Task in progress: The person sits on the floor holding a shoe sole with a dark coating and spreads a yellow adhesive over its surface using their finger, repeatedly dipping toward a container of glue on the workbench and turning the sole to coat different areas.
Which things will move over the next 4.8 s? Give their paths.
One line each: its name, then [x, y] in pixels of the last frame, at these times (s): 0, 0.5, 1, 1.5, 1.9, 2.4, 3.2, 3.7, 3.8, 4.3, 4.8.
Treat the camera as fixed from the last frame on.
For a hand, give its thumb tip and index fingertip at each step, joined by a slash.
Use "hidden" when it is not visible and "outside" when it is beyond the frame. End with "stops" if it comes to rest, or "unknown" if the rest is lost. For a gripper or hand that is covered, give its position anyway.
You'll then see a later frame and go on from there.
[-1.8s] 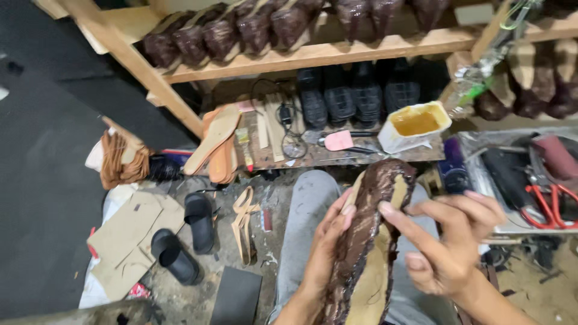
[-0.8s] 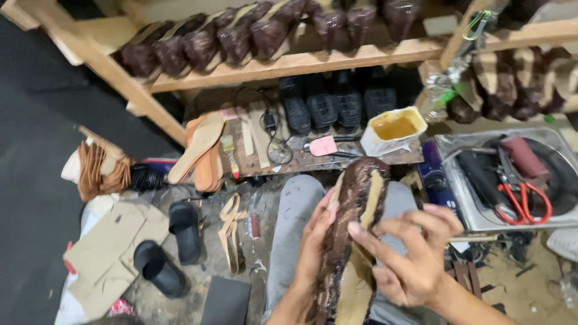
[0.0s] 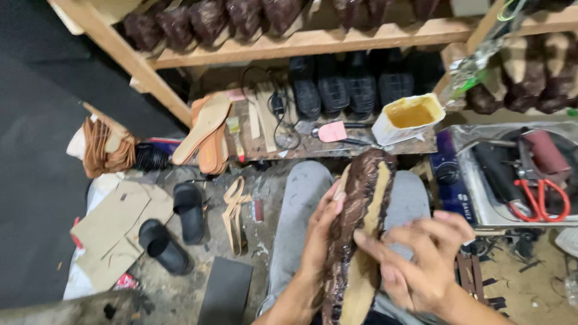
brown wedge shoe sole with tan center: [359, 239] [333, 237] [338, 225] [344, 223] [343, 233] [333, 227] [359, 227] [361, 227] [360, 227] [359, 232] [353, 234]
left hand: [339, 202]/[346, 182] [305, 209]/[341, 205] [304, 201]/[337, 192] [317, 196]/[345, 184] [317, 205]/[350, 190] [307, 205]/[347, 209] [338, 215]/[344, 178] [336, 208]/[340, 177] [339, 208]/[341, 178] [336, 221]/[344, 182] [331, 223]/[344, 190]
right hand: [386, 268]/[366, 243] [412, 122]/[418, 110] [415, 116]/[416, 128] [375, 309]/[343, 268] [375, 258]/[357, 225] [347, 288]/[338, 252] [404, 241]/[390, 199] [379, 277]/[362, 242] [371, 294]/[351, 259] [395, 255]/[378, 226] [450, 216]/[427, 182]

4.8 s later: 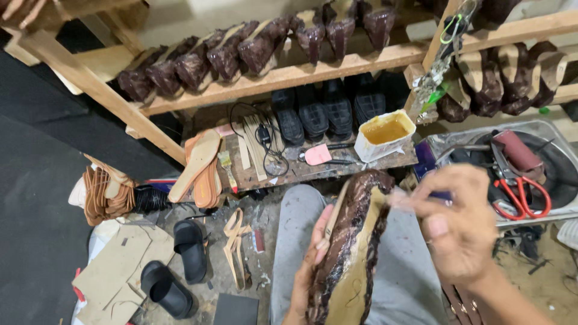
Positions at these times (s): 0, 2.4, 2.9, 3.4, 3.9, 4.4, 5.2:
brown wedge shoe sole with tan center: [350, 251] outside outside hidden hidden hidden hidden
brown wedge shoe sole with tan center: hidden hidden hidden hidden [349, 237] [323, 253] [308, 234]
right hand: [422, 218]/[397, 189] outside unknown

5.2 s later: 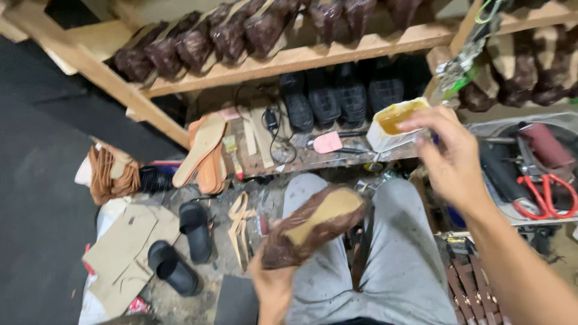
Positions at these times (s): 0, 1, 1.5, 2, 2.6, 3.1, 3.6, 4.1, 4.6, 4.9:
brown wedge shoe sole with tan center: [314, 226] [322, 227] [331, 220] [349, 228] [351, 237] [353, 239] [351, 238] [351, 237] [353, 240] [345, 237]
left hand: [297, 252]/[282, 228] [320, 252]/[297, 232] [334, 251]/[307, 228] [353, 266]/[332, 245] [344, 271]/[336, 256] [352, 270]/[338, 252] [350, 272]/[336, 254] [352, 269]/[336, 249] [354, 271]/[339, 251] [345, 264]/[330, 243]
right hand: [423, 150]/[406, 137] [433, 111]/[414, 104] [426, 128]/[411, 125] [399, 277]/[361, 223] [408, 289]/[372, 243] [409, 296]/[374, 251] [399, 296]/[370, 253] [405, 298]/[369, 254] [410, 297]/[372, 250] [395, 298]/[373, 257]

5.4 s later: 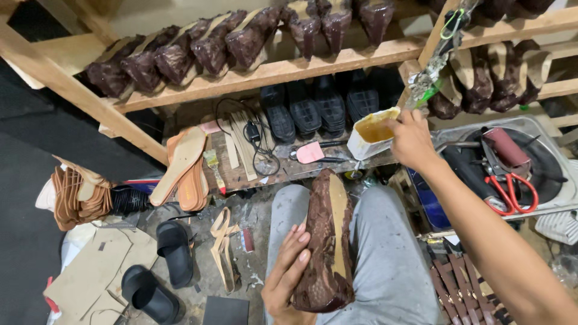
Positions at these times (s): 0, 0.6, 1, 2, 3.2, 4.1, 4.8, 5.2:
brown wedge shoe sole with tan center: [325, 242] [333, 235] [342, 244] [346, 248] [355, 262] [358, 291] [316, 256] [327, 252]
left hand: [320, 266]/[308, 249] [336, 260]/[320, 242] [341, 269]/[330, 251] [351, 277]/[335, 253] [344, 283]/[338, 246] [367, 321]/[346, 258] [277, 234]/[305, 220] [283, 233]/[309, 219]
right hand: [396, 140]/[380, 127] [390, 242]/[369, 205] [406, 289]/[362, 246] [413, 295]/[369, 257] [405, 304]/[369, 265] [399, 300]/[362, 260] [386, 135]/[384, 128] [379, 138]/[390, 144]

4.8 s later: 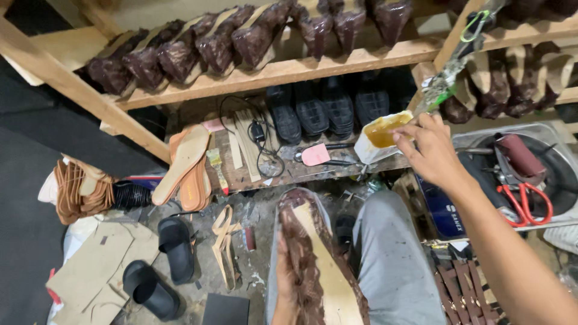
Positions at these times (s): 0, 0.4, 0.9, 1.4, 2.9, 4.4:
brown wedge shoe sole with tan center: [320, 262] [331, 259] [330, 269] [335, 281] [339, 283] [335, 258]
left hand: [280, 239]/[309, 224] [286, 238]/[313, 223] [303, 262]/[309, 227] [304, 267]/[315, 232] [312, 257]/[328, 239] [308, 237]/[309, 201]
right hand: [396, 139]/[393, 131] [388, 143]/[399, 148] [354, 283]/[334, 219] [361, 285]/[343, 228] [372, 278]/[349, 243] [372, 246]/[358, 201]

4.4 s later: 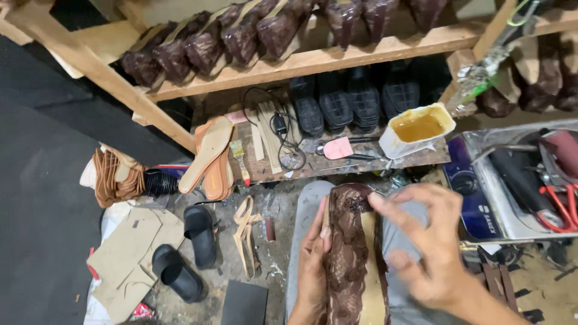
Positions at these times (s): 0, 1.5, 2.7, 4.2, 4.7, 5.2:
brown wedge shoe sole with tan center: [356, 255] [362, 285] [362, 289] [361, 279] [352, 266] [335, 253]
left hand: [329, 232]/[330, 196] [337, 255]/[348, 216] [336, 271]/[343, 219] [338, 262]/[343, 211] [323, 244]/[343, 217] [305, 239]/[332, 229]
right hand: [396, 245]/[383, 198] [404, 303]/[384, 264] [417, 282]/[399, 249] [395, 277]/[383, 242] [391, 280]/[370, 249] [414, 135]/[421, 130]

